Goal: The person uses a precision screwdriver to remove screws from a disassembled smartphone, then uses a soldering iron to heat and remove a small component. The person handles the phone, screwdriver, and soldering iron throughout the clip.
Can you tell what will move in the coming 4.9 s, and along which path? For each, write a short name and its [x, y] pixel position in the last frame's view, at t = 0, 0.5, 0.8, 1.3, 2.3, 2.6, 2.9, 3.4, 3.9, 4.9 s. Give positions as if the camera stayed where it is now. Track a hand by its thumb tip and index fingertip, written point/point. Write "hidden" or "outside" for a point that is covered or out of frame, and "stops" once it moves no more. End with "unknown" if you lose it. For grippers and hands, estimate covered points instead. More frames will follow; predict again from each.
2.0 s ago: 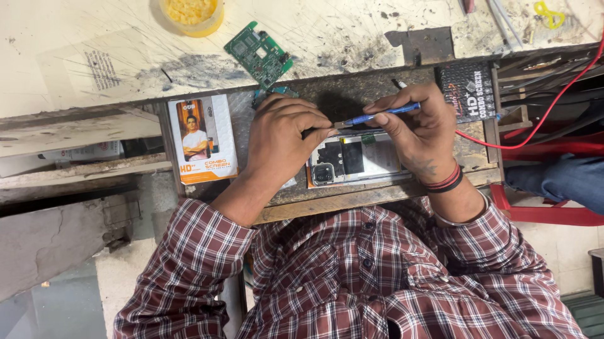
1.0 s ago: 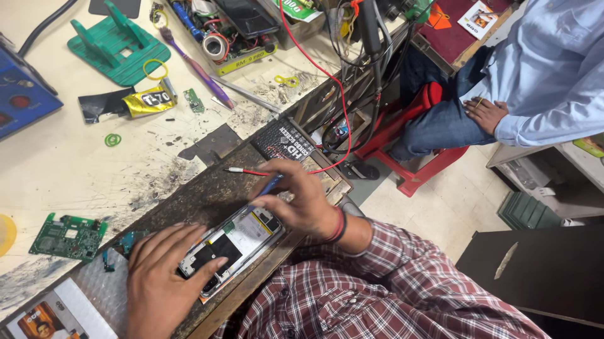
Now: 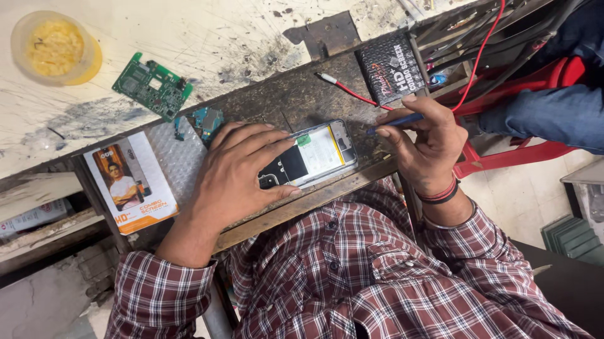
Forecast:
blue precision screwdriver: [394, 123] [386, 120] [381, 124] [356, 126] [351, 121] [347, 120] [343, 120] [352, 116] [357, 121] [302, 103]
left hand: [292, 196]/[289, 143] [296, 195]/[289, 141] [295, 195]/[289, 141] [286, 185]/[282, 137] [282, 184]/[277, 135] [283, 185]/[277, 134] [282, 184]/[276, 135] [285, 185]/[277, 137] [286, 185]/[280, 137] [262, 138]/[254, 119]
right hand: [380, 127]/[409, 97] [371, 122]/[394, 93] [369, 127]/[385, 100] [350, 139]/[355, 109] [348, 130]/[352, 106] [343, 131]/[345, 107] [343, 133]/[338, 107] [343, 134]/[349, 98] [344, 133]/[356, 100] [292, 106]/[312, 93]

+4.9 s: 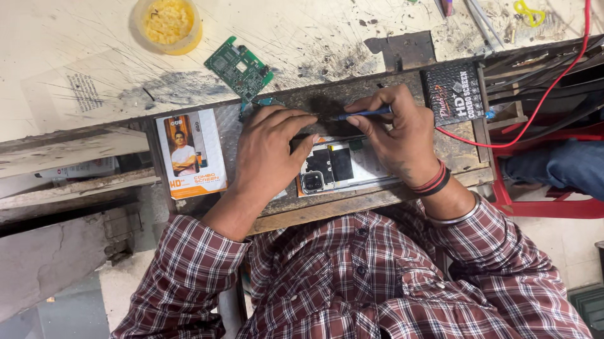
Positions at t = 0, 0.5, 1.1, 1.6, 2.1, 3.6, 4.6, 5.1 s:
blue precision screwdriver: [363, 113] [364, 118] [367, 119] [374, 115] [372, 121] [365, 156] [346, 162] [347, 160]
left hand: [315, 138]/[311, 119] [321, 141]/[316, 119] [323, 141]/[316, 130] [326, 137]/[318, 134] [325, 140]/[318, 135] [333, 159]/[326, 134] stops
right hand: [352, 114]/[376, 105] [360, 121]/[386, 108] [365, 122]/[390, 106] [372, 115]/[397, 99] [367, 123]/[394, 107] [350, 163]/[371, 137] [342, 169]/[340, 143] [342, 169]/[341, 141]

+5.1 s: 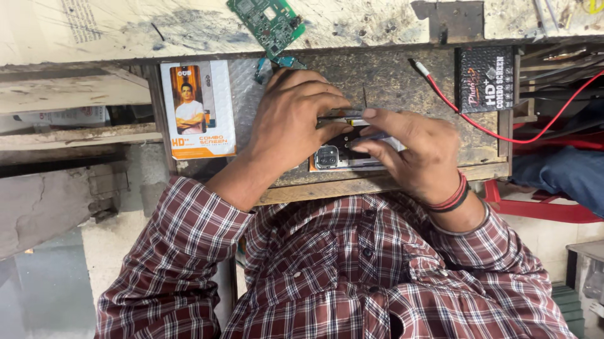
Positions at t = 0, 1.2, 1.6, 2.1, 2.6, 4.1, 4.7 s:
blue precision screwdriver: [368, 137] [410, 103] [403, 108] [414, 102] [408, 110] [472, 161] [468, 162]
left hand: [345, 132]/[343, 107] [355, 149]/[351, 121] [353, 131]/[345, 123] [351, 122]/[347, 118] [347, 126]/[344, 120] [347, 152]/[349, 123] [348, 152]/[348, 123]
right hand: [360, 147]/[367, 116] [407, 97]/[437, 83] [400, 106]/[428, 91] [414, 99]/[443, 85] [408, 106]/[439, 95] [452, 158]/[498, 143] [449, 159]/[492, 142]

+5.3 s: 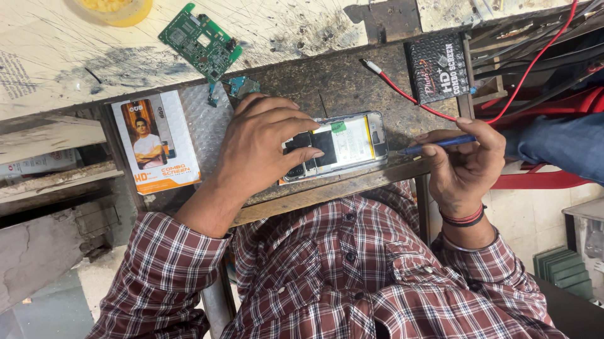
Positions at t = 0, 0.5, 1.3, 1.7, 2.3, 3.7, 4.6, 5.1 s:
right hand: [427, 145]/[463, 128] [432, 139]/[463, 126] [437, 140]/[466, 129] [437, 140]/[466, 129] [441, 143]/[470, 130] [441, 131]/[462, 114] [442, 141]/[468, 128] [437, 146]/[464, 133]

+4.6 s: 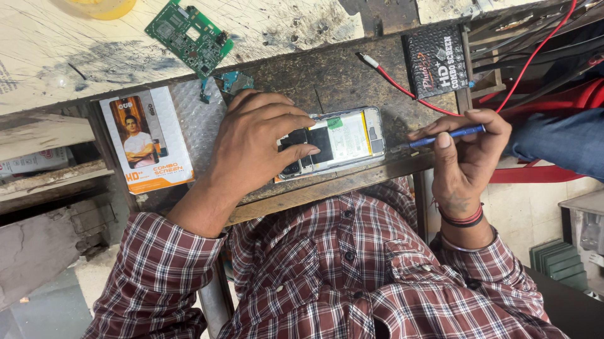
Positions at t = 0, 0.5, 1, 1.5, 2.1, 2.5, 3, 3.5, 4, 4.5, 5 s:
blue precision screwdriver: [441, 137] [440, 140] [444, 140] [437, 140] [417, 158] [411, 152] [409, 147] [414, 145] [416, 146] [412, 146] [409, 146]
right hand: [442, 134]/[469, 120] [437, 140]/[465, 125] [443, 137]/[474, 123] [436, 137]/[462, 125] [405, 157]/[431, 141] [408, 153]/[423, 134] [398, 151]/[417, 124] [398, 148]/[417, 124] [399, 148]/[419, 126] [399, 149]/[416, 123] [399, 150]/[411, 128]

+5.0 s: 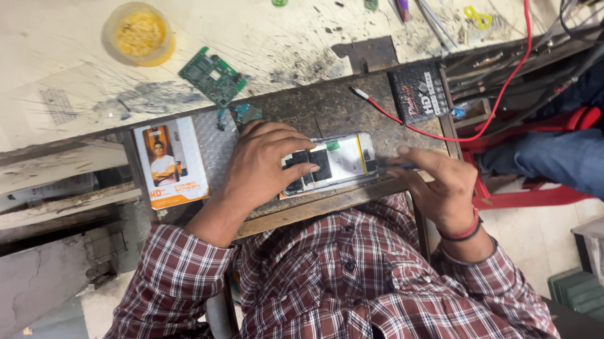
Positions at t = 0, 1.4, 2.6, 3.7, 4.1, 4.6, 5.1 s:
blue precision screwdriver: [401, 165] [358, 144] [350, 154] [354, 149] [369, 142] [386, 138] [372, 139]
left hand: [315, 171]/[309, 150] [313, 160]/[308, 156] [308, 160]/[304, 151] [315, 168]/[311, 134] [312, 164]/[307, 131] [312, 158]/[306, 132] [301, 145]/[302, 128]
right hand: [393, 170]/[401, 148] [361, 149]/[378, 128] [354, 160]/[369, 146] [359, 152]/[379, 136] [369, 145]/[399, 121] [381, 139]/[414, 113] [366, 142]/[396, 118]

